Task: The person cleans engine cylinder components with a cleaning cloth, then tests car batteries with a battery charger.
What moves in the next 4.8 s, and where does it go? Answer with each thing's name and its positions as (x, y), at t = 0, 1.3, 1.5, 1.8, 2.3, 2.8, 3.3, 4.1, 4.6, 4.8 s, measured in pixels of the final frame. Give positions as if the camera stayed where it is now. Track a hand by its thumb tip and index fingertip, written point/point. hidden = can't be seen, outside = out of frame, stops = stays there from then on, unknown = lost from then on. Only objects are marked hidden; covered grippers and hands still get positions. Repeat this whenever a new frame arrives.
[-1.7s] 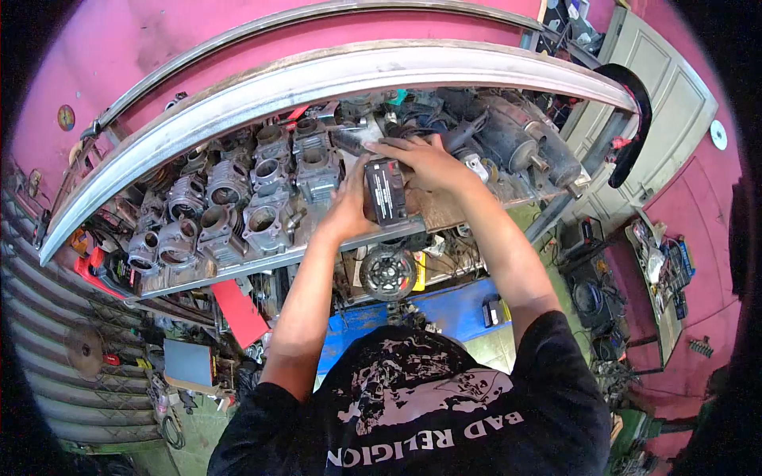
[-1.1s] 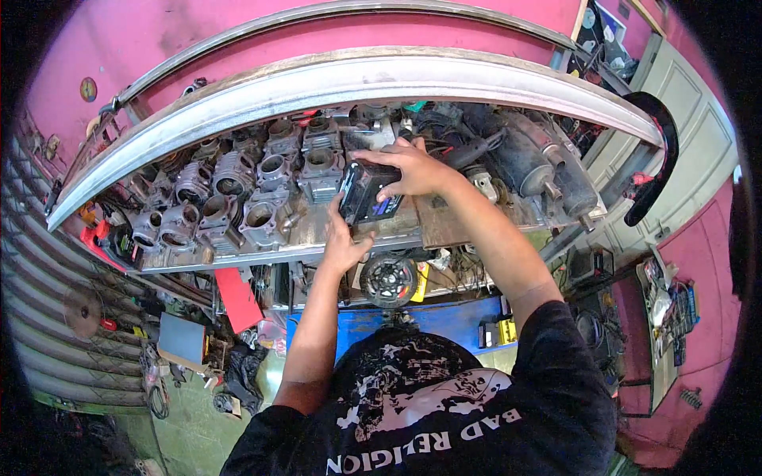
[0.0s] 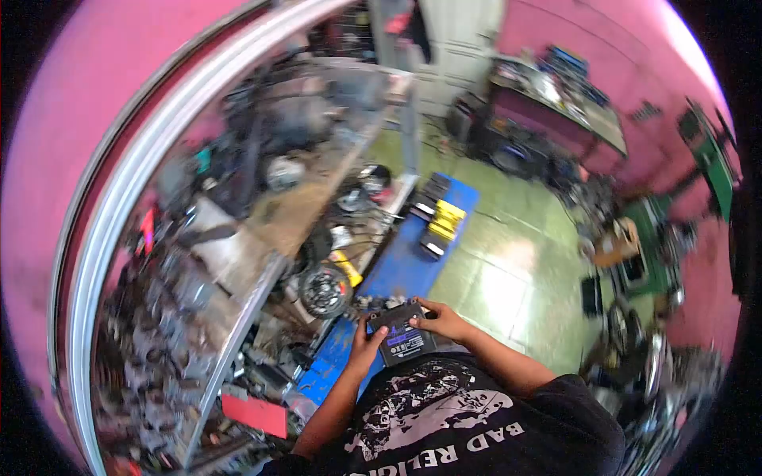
black battery with purple label and white text on top: (400, 332) (573, 299) (585, 266) (596, 230) (608, 195) (616, 142) (609, 127) (613, 122) (611, 115) (609, 113)
left hand: (385, 329)/(376, 312) (592, 280)/(583, 269) (605, 245)/(596, 238) (611, 208)/(604, 200) (619, 175)/(613, 168) (622, 135)/(618, 124) (612, 124)/(611, 115) (613, 120)/(619, 113) (614, 111)/(619, 105) (610, 107)/(615, 101)
right hand: (410, 323)/(412, 302) (601, 289)/(597, 287) (611, 256)/(606, 256) (620, 217)/(616, 221) (627, 183)/(624, 182) (629, 142)/(631, 131) (620, 128)/(624, 118) (625, 126)/(624, 117) (622, 114)/(622, 107) (621, 113)/(621, 105)

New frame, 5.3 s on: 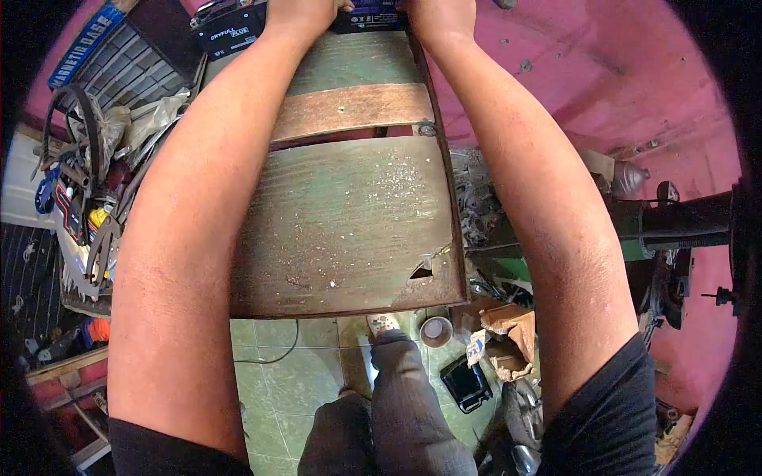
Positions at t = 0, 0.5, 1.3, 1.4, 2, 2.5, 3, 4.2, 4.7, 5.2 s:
black battery with purple label and white text on top: (370, 13) (371, 12) outside stops
left hand: outside outside (310, 46)/(298, 8) (304, 42)/(300, 3) (266, 50)/(254, 23) (322, 451)/(311, 438) outside outside outside (176, 472)/(154, 461)
right hand: outside outside (333, 38)/(327, 28) (337, 19)/(333, 7) (331, 33)/(329, 16) (373, 433)/(372, 417) outside/(297, 464) (188, 472)/(181, 462) (180, 475)/(163, 460) (179, 468)/(175, 460)

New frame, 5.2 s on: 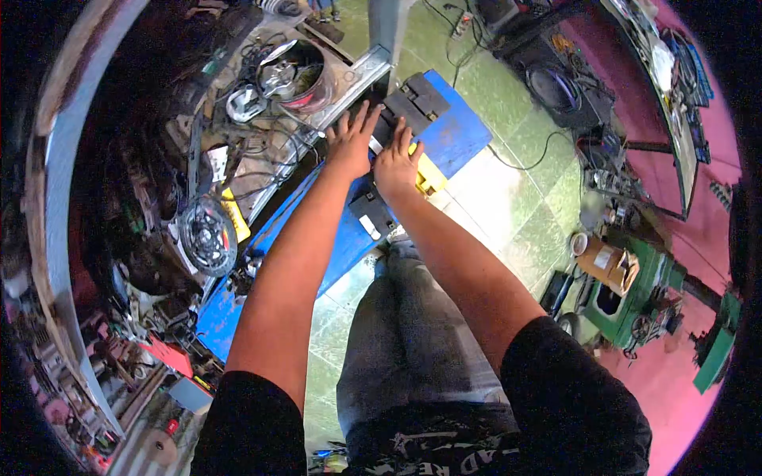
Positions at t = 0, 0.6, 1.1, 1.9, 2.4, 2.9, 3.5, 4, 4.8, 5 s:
black battery with white and red sticker: (381, 129) (358, 153) (253, 310) (55, 383) (48, 362) (45, 343) (43, 349) stops
small dark cleaning cloth: hidden hidden hidden hidden (39, 317) hidden hidden (58, 374) (57, 382) (39, 362)
left hand: (367, 157)/(374, 107) (342, 157)/(351, 141) (265, 335)/(241, 326) unknown
right hand: (381, 156)/(392, 140) (373, 164)/(375, 145) (298, 330)/(268, 318) unknown

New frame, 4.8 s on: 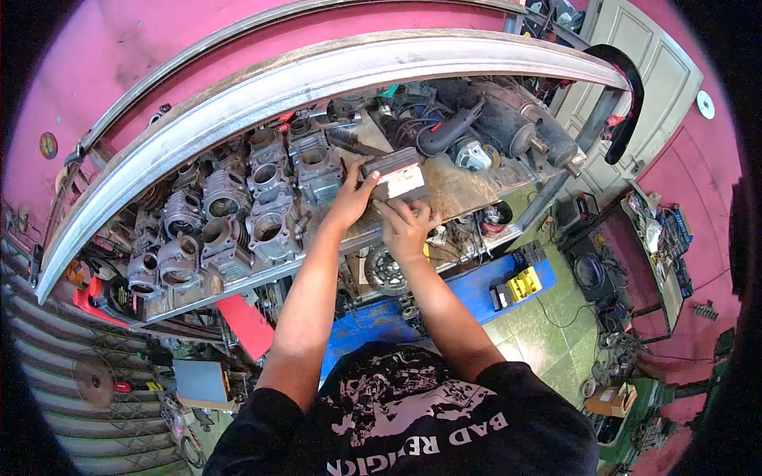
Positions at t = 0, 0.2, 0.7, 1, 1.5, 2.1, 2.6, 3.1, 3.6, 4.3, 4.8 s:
small dark cleaning cloth: (380, 195) (408, 174) (405, 179) (410, 180) (429, 202) hidden hidden (450, 190) (416, 164) (391, 174) (379, 165)
left hand: (377, 173)/(369, 157) (376, 173)/(370, 160) (376, 174)/(367, 160) (376, 175)/(369, 159) (376, 179)/(369, 162) (389, 215)/(382, 180) (415, 236)/(404, 188) (398, 221)/(373, 162) (395, 213)/(366, 155) stops
right hand: (387, 218)/(375, 206) (408, 194)/(401, 180) (408, 198)/(401, 183) (409, 199)/(402, 185) (420, 214)/(417, 205) (433, 204)/(423, 161) (412, 218)/(430, 181) (434, 195)/(438, 174) (422, 174)/(411, 166) (401, 190)/(386, 183) (386, 179)/(378, 174)

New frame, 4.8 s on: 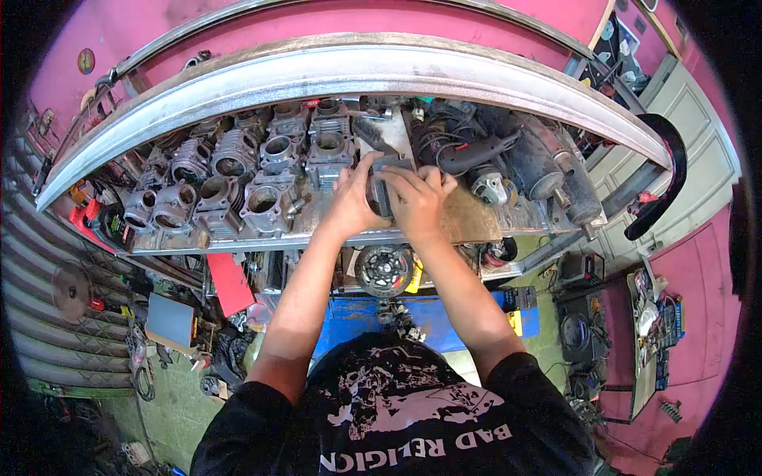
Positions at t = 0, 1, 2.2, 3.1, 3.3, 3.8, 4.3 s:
black battery with white and red sticker: (388, 186) (392, 191) (394, 197) (383, 197) (375, 197) (378, 190) (376, 185)
small dark cleaning cloth: (380, 174) (397, 201) (460, 207) (460, 207) (460, 207) (451, 203) (374, 183)
left hand: (390, 219)/(378, 153) (389, 226)/(381, 163) (387, 233)/(378, 168) (369, 231)/(365, 173) (368, 229)/(358, 170) (365, 225)/(352, 163) (364, 220)/(350, 164)
right hand: (390, 187)/(383, 180) (407, 210)/(399, 197) (464, 210)/(464, 200) (398, 219)/(396, 168) (394, 216)/(394, 165) (463, 215)/(458, 201) (377, 198)/(375, 183)

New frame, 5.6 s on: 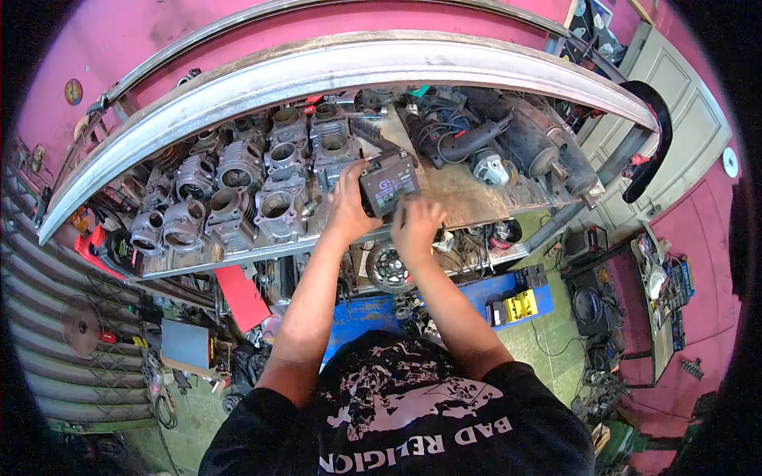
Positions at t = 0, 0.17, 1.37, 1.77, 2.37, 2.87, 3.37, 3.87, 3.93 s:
black battery with white and red sticker: (389, 183) (387, 181) (385, 179) (396, 186) (413, 194) (409, 190) (402, 187) stops
small dark cleaning cloth: (401, 206) (399, 203) (455, 181) (455, 182) (456, 184) (457, 186) (461, 183) (422, 195) (422, 201)
left hand: (380, 216)/(365, 164) (379, 215)/(361, 160) (383, 219)/(354, 164) (389, 227)/(378, 180) (398, 237)/(389, 187) (403, 223)/(386, 162) (400, 220)/(385, 154) (397, 217)/(378, 150) (397, 217)/(379, 150)
right hand: (401, 207)/(404, 204) (401, 210)/(404, 205) (448, 185)/(450, 169) (415, 189)/(402, 151) (409, 221)/(439, 193) (453, 189)/(452, 177) (466, 188)/(458, 177) (425, 212)/(413, 195) (427, 215)/(414, 199)

